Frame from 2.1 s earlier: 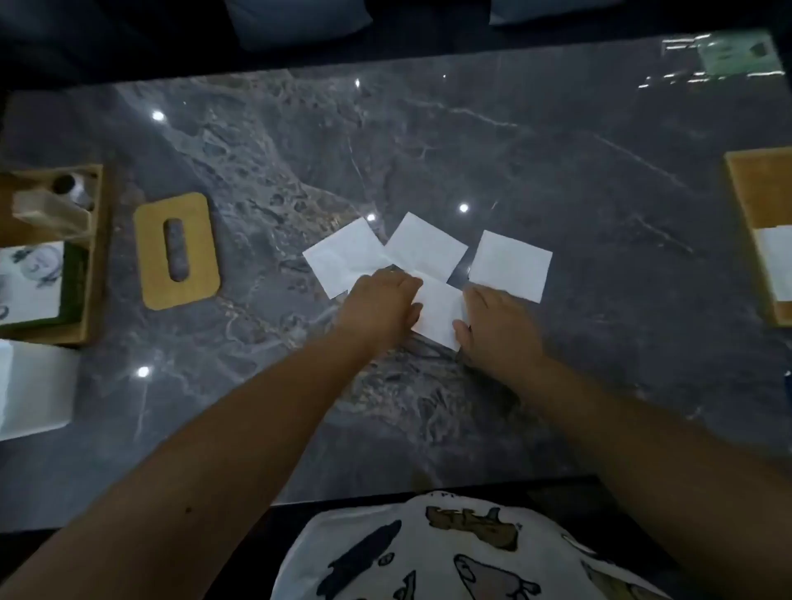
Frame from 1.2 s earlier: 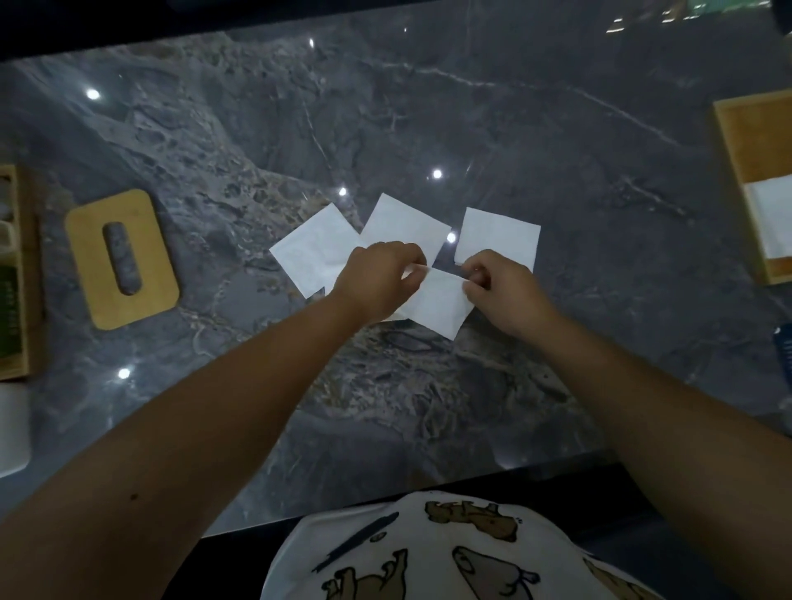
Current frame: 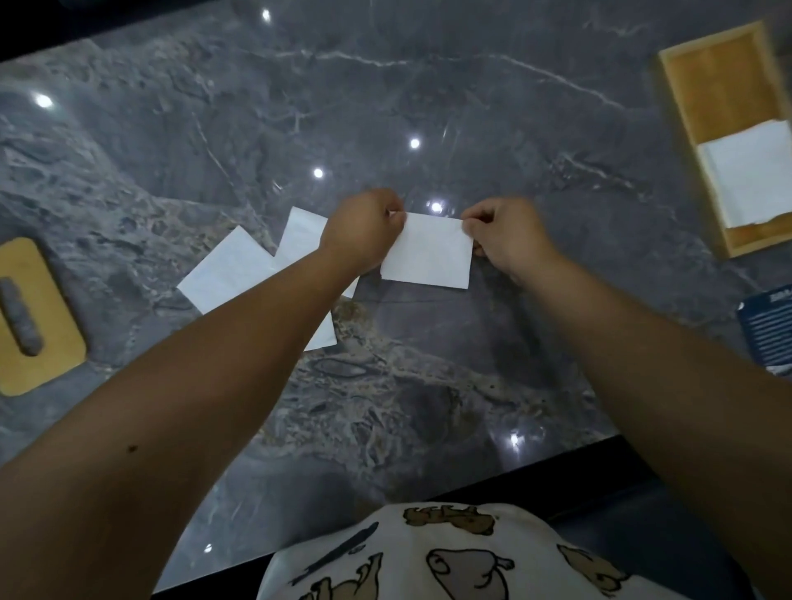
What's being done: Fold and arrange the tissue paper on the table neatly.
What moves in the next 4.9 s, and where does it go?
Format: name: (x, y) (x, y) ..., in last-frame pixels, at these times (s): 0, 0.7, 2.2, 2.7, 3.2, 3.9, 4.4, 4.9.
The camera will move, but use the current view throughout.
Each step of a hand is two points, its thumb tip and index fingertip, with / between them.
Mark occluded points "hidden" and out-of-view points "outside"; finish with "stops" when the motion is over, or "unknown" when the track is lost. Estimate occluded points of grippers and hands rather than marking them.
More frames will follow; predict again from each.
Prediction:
white tissue squares: (429, 251) (427, 255) (319, 252) (324, 255) (316, 253) (287, 323) (290, 321) (294, 325)
left hand: (398, 207)/(397, 208) (406, 218)/(404, 207) (291, 211)/(294, 210) (300, 214)/(305, 198) (290, 223)/(289, 214) (250, 307)/(250, 304) (250, 303)/(244, 289) (255, 307)/(250, 290)
right hand: (467, 222)/(460, 226) (462, 234)/(460, 220) (359, 231)/(352, 239) (359, 235)/(362, 219) (348, 235)/(349, 229) (305, 283)/(300, 289) (309, 283)/(309, 281) (311, 291)/(308, 284)

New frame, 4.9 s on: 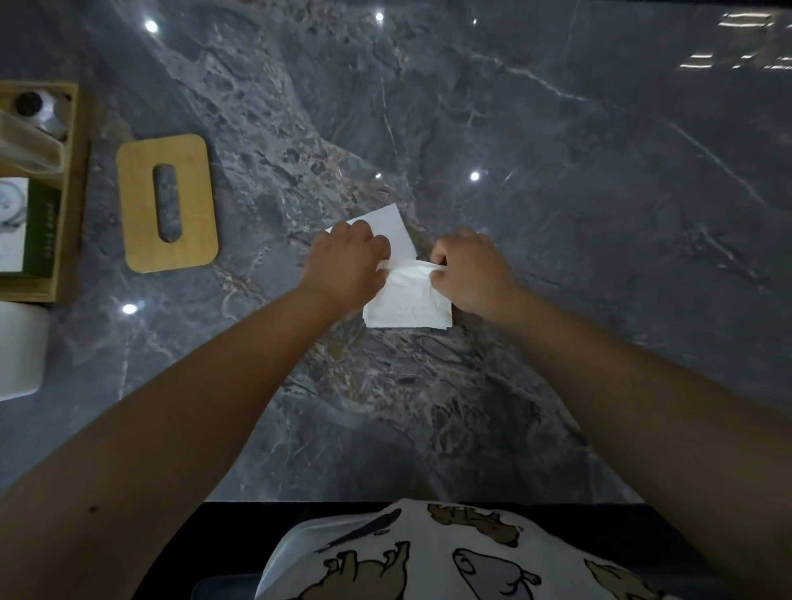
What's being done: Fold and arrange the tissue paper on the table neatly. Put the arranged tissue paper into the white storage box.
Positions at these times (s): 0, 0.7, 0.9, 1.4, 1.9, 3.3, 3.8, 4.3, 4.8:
white tissue squares: (408, 296) (384, 291) (374, 263) (376, 257) (369, 262) (251, 323) (281, 342) (147, 378) outside
left hand: (383, 267)/(378, 251) (347, 270)/(350, 256) (333, 240)/(336, 233) (343, 241)/(338, 218) (338, 238)/(332, 224) (231, 358)/(224, 339) (264, 371)/(243, 352) (73, 419)/(84, 420) outside
right hand: (438, 271)/(434, 263) (405, 255)/(400, 250) (392, 224)/(388, 216) (393, 224)/(389, 204) (392, 236)/(390, 226) (268, 333)/(267, 313) (298, 352)/(291, 323) (153, 351)/(120, 336) outside

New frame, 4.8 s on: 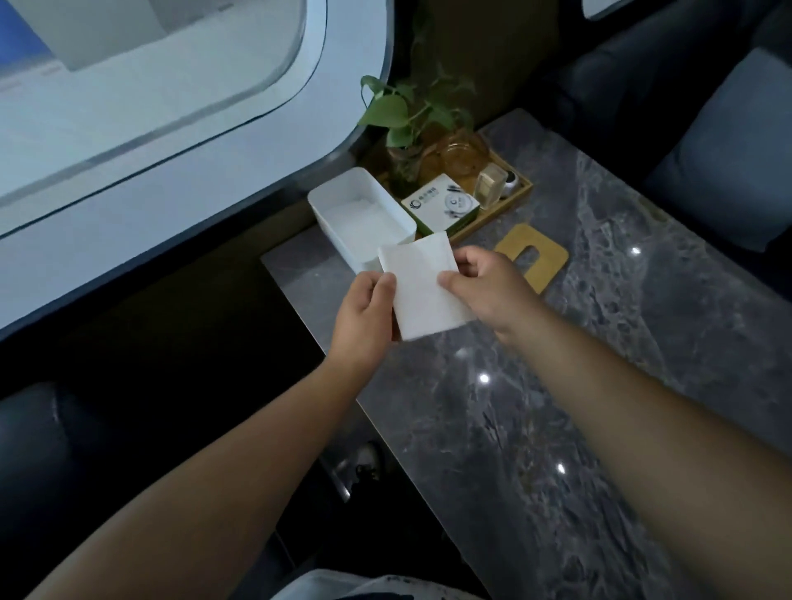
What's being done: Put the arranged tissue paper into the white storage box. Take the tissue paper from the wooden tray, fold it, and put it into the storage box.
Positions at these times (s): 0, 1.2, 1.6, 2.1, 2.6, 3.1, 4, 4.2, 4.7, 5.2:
white tissue squares: (424, 286) (366, 235) stops
left hand: (385, 273)/(398, 284) (348, 230)/(341, 243) (353, 235)/(348, 250) (342, 219)/(330, 230) (399, 283)/(396, 226) (510, 367)/(520, 304) outside outside outside outside
right hand: (439, 269)/(436, 257) (378, 224)/(381, 209) (392, 258)/(394, 249) (386, 217)/(392, 221) (429, 299)/(454, 253) (543, 379)/(591, 341) outside outside outside outside

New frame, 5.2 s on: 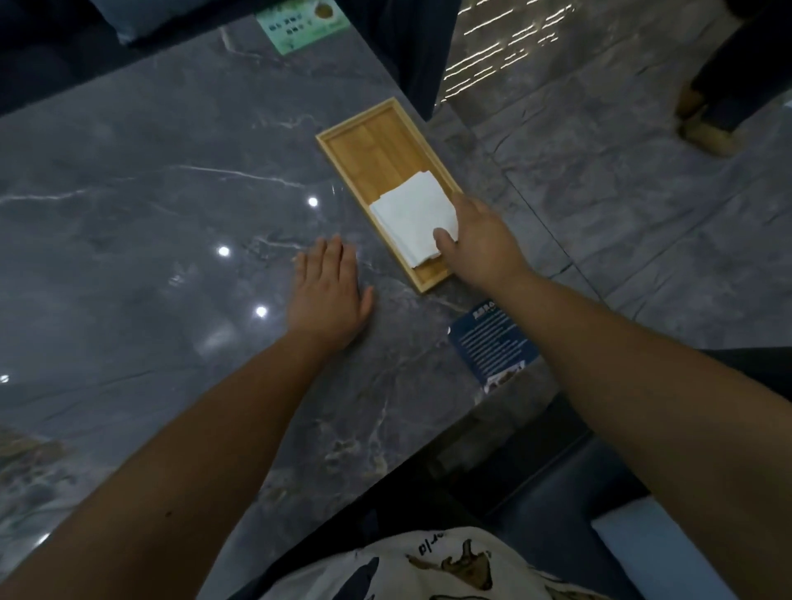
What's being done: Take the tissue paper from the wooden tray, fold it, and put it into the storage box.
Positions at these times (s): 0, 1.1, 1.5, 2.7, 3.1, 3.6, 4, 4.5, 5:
thick white tissue stack: (415, 218) (418, 217) (412, 209) outside outside outside outside outside outside
left hand: (371, 284)/(344, 242) (366, 285)/(340, 247) (360, 280)/(340, 249) outside outside outside outside outside outside
right hand: (438, 228)/(454, 198) (426, 200)/(434, 205) (418, 201)/(421, 197) outside outside outside outside outside outside

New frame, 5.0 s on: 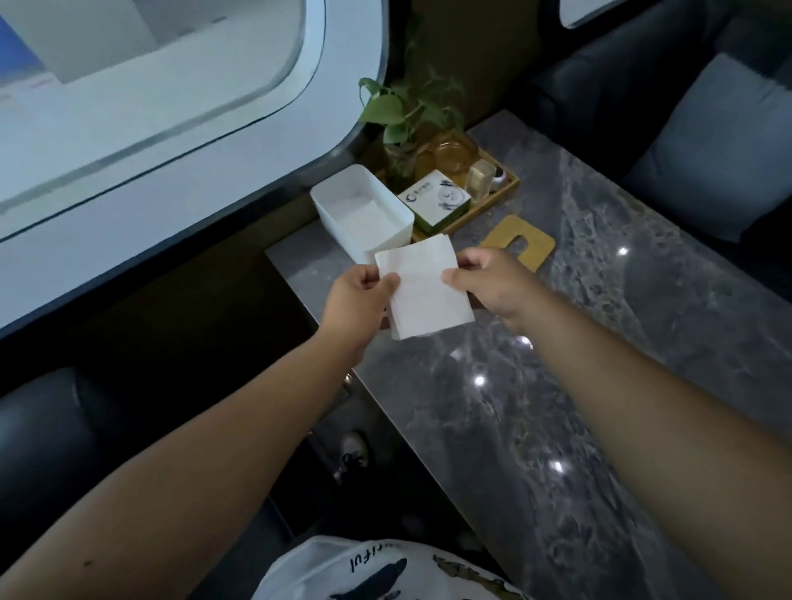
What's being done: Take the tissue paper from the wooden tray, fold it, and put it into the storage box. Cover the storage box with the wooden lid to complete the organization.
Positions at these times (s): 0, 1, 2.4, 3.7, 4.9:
thick white tissue stack: (423, 287) (365, 214) stops
slotted wooden lid: (517, 245) (517, 245) (517, 245) (517, 245) (490, 305)
left hand: (391, 272)/(392, 275) (348, 207)/(343, 220) (351, 221)/(340, 232) (484, 270)/(491, 242) (459, 288)/(468, 290)
right hand: (442, 272)/(438, 266) (372, 200)/(378, 187) (378, 233)/(379, 231) (498, 291)/(519, 282) (518, 319)/(510, 322)

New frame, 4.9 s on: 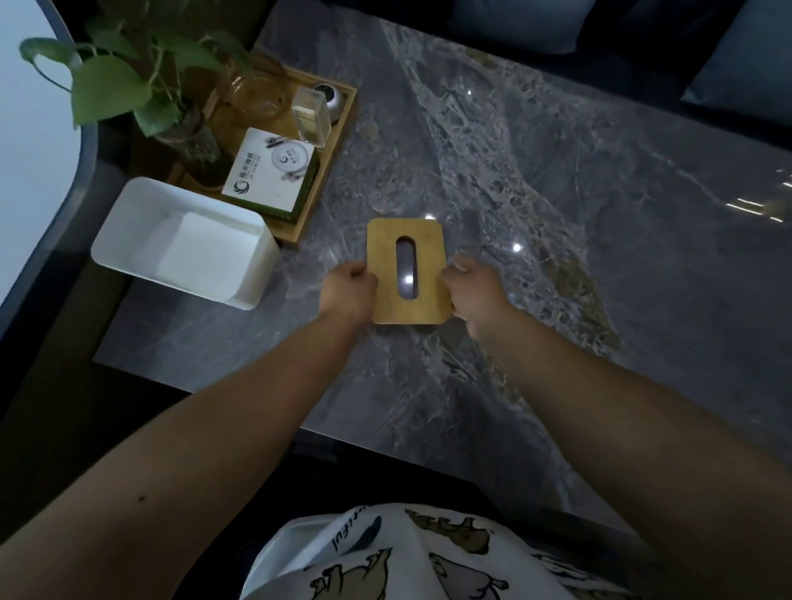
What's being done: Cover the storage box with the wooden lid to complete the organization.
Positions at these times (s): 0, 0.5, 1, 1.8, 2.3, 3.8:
slotted wooden lid: (407, 270) (370, 237) (208, 233) (172, 236) (171, 237) (177, 241)
left hand: (365, 274)/(375, 267) (334, 258)/(327, 244) (198, 279)/(160, 267) (170, 274)/(135, 272) (171, 275)/(132, 275) (187, 279)/(147, 262)
right hand: (445, 272)/(437, 277) (418, 213)/(410, 199) (230, 182)/(225, 170) (182, 188)/(179, 178) (183, 190)/(181, 181) (196, 199)/(184, 178)

